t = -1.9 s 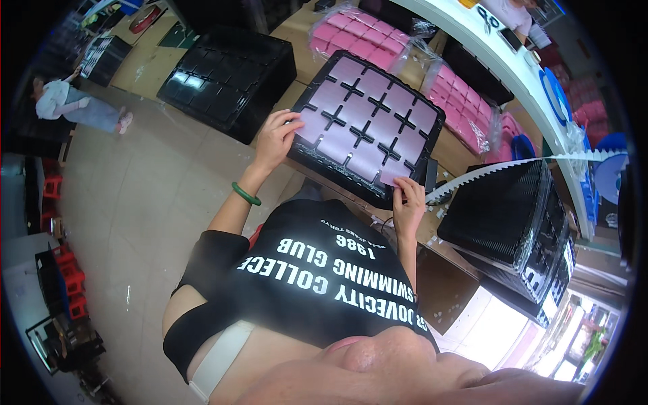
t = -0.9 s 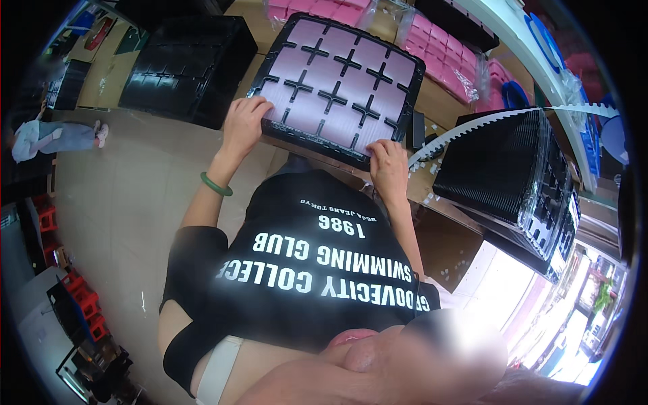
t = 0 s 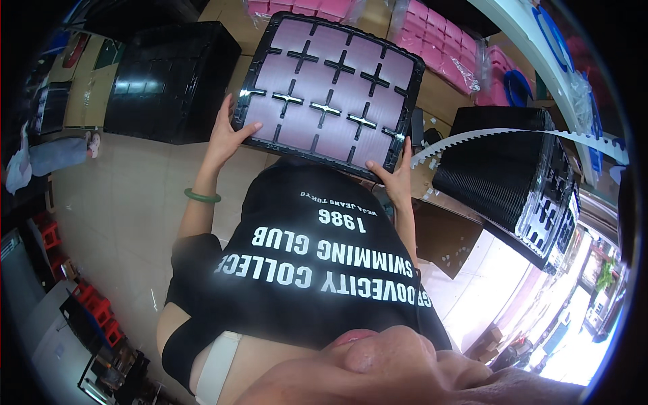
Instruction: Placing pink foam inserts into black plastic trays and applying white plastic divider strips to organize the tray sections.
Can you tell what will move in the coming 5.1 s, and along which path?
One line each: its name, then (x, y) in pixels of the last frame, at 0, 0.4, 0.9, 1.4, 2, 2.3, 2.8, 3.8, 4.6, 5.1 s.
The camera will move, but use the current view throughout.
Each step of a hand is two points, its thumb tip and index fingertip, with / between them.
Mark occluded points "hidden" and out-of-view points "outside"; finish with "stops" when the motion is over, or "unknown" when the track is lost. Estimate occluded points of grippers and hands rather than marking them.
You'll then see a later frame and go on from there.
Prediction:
left hand: (257, 124)/(230, 97) (287, 72)/(254, 52) (312, 50)/(294, 40) (311, 50)/(291, 37) (291, 158)/(262, 126) (297, 170)/(279, 132) (301, 169)/(275, 135) (298, 163)/(266, 129) (299, 154)/(271, 124) (299, 135)/(265, 111)
right hand: (369, 164)/(407, 138) (406, 121)/(428, 110) (408, 89)/(423, 85) (419, 89)/(426, 85) (392, 182)/(432, 161) (390, 193)/(438, 167) (390, 192)/(438, 164) (401, 195)/(445, 165) (392, 188)/(435, 153) (390, 183)/(435, 147)

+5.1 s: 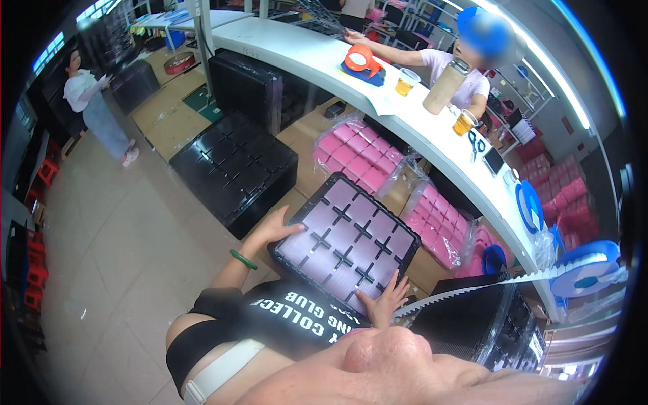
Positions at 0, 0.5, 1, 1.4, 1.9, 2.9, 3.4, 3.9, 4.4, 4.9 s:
left hand: (303, 229)/(286, 208) (439, 49)/(429, 23) (410, 403)/outside (363, 342)/(382, 340) (299, 219)/(287, 200) (304, 231)/(299, 205) (311, 225)/(303, 204) (347, 178)/(332, 159) (358, 167)/(346, 158) (297, 213)/(294, 208)
right hand: (356, 293)/(400, 271) (368, 282)/(408, 262) unknown

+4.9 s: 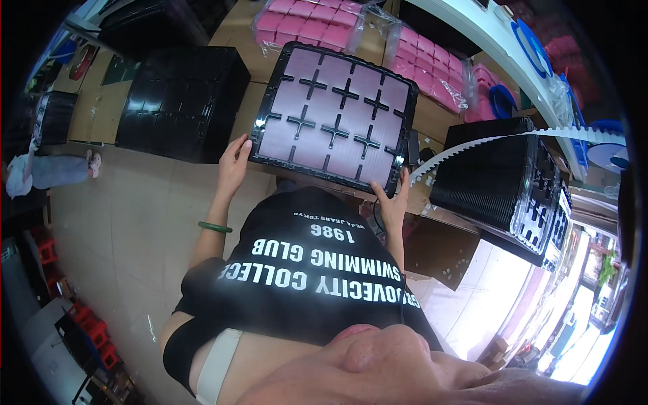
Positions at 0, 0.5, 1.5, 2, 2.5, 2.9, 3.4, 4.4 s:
black plastic tray: (334, 115) (341, 115) (173, 107) (177, 104) (199, 100) stops
white notched adhesive strip: (496, 139) (496, 139) (496, 139) (481, 172) (481, 154) (457, 156) (470, 147) (451, 157)
small white adhesive tab: hidden hidden hidden hidden hidden hidden (379, 162) (367, 154)
left hand: (250, 142)/(246, 134) (257, 127)/(254, 125) (209, 124)/(208, 118) (219, 131)/(214, 127) (382, 176)/(386, 155) (390, 183)/(391, 188) (349, 174)/(353, 175) (339, 173)/(344, 176)
right hand: (374, 183)/(406, 170) (396, 173)/(420, 162) (414, 177)/(434, 163) (433, 170)/(451, 160) (421, 164)/(420, 164) (397, 197)/(397, 188) (386, 166)/(387, 164) (370, 152)/(371, 151)

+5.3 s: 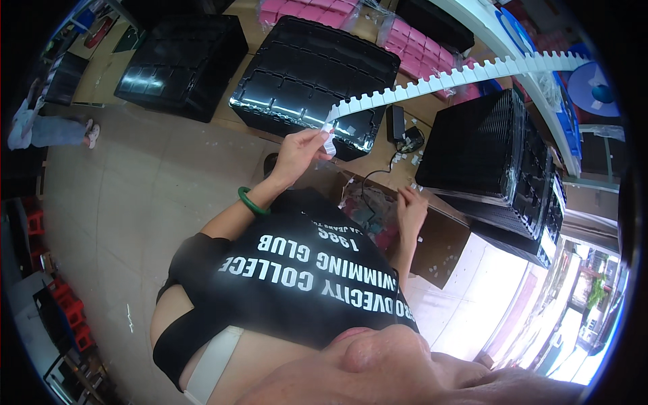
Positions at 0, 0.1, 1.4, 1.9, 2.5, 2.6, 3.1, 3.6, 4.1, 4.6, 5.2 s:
white notched adhesive strip: (440, 82) (441, 85) (433, 92) (474, 138) (460, 188) (461, 187) (522, 199) (526, 164) (522, 201) (531, 218) (532, 233)
small white adhesive tab: hidden hidden (280, 110) (302, 122) (340, 140) (340, 139) (340, 142) hidden hidden hidden hidden
small white adhesive tab: hidden hidden hidden hidden hidden hidden hidden hidden hidden (466, 236) (473, 163)
left hand: (324, 136)/(333, 133) (326, 138)/(336, 134) (311, 147)/(322, 153) (337, 167)/(348, 169) (388, 200)/(391, 196) (387, 199)/(391, 194) (401, 216)/(407, 212) (419, 204)/(423, 200) (447, 243)/(454, 228) (444, 247)/(455, 234) (452, 262)/(457, 254)
right hand: (400, 195)/(401, 189) (364, 161)/(364, 157) (284, 107)/(286, 103) (306, 120)/(308, 116) (345, 135)/(347, 135) (343, 135)/(346, 135) (346, 138)/(350, 139) (437, 197)/(437, 197) (448, 238)/(445, 232) (469, 240)/(468, 237) (476, 163)/(477, 160)

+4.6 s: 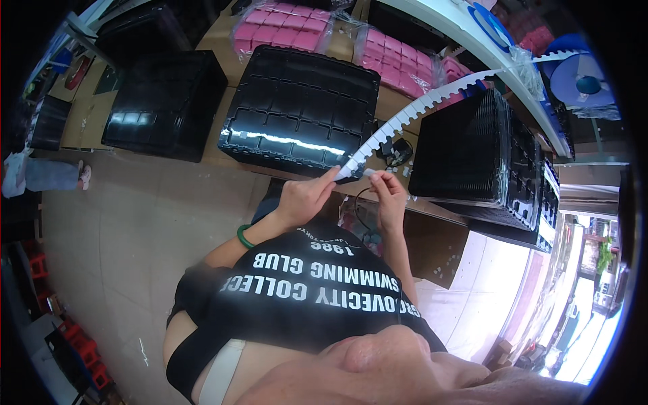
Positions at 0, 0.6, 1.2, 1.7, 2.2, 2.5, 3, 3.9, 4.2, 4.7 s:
white notched adhesive strip: (425, 102) (455, 132) (452, 139) (460, 140) (468, 145) (465, 168) (469, 177) (471, 164) (486, 167) (493, 171)
small white adhesive tab: (369, 173) (378, 100) (380, 107) (384, 110) (409, 143) (417, 191) (416, 194) (414, 142) (413, 126) (397, 106)
left hand: (329, 188)/(336, 168) (354, 209)/(363, 199) (356, 205)/(363, 197) (362, 209)/(370, 200) (368, 212)/(373, 206) (377, 227)/(383, 221) (382, 233)/(386, 227) (386, 223)/(388, 216) (384, 219)/(383, 216) (390, 216)/(386, 214)
right hand: (374, 177)/(372, 175) (382, 99)/(384, 96) (384, 105)/(388, 105) (388, 110)/(389, 108) (412, 144)/(413, 144) (420, 192)/(421, 192) (420, 195)/(420, 195) (427, 174)/(427, 172) (419, 128)/(420, 127) (401, 104)/(402, 104)

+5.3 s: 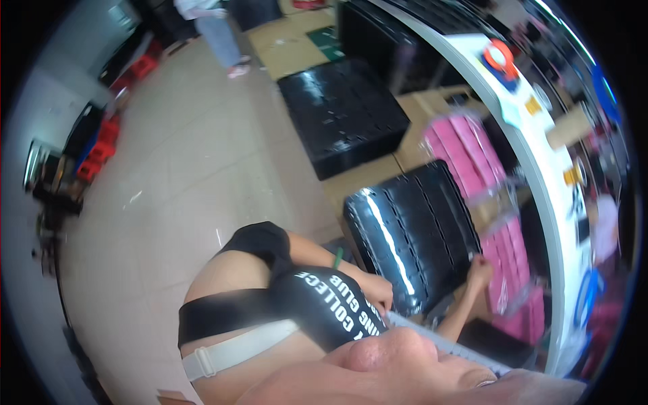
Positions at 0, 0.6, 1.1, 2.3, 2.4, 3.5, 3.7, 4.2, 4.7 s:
white notched adhesive strip: (451, 347) (474, 340) (513, 310) (526, 342) (526, 342) hidden hidden hidden hidden
small white adhesive tab: (472, 257) (474, 245) (426, 349) (458, 222) (454, 221) (354, 276) (359, 251) (343, 242) (340, 247)
left hand: (376, 313)/(378, 310) (394, 311)/(391, 309) (421, 305)/(424, 308) (388, 295)/(402, 287) (383, 291)/(395, 284) (335, 284)/(338, 280) (336, 242)/(342, 235) (323, 225)/(331, 220) (325, 227)/(334, 223)
right hand: (467, 246)/(468, 248) (479, 246)/(480, 245) (422, 354)/(428, 351) (463, 228)/(463, 227) (456, 232)/(456, 231) (362, 275)/(362, 276) (365, 252)/(364, 254) (347, 238)/(347, 238) (348, 243)/(347, 243)

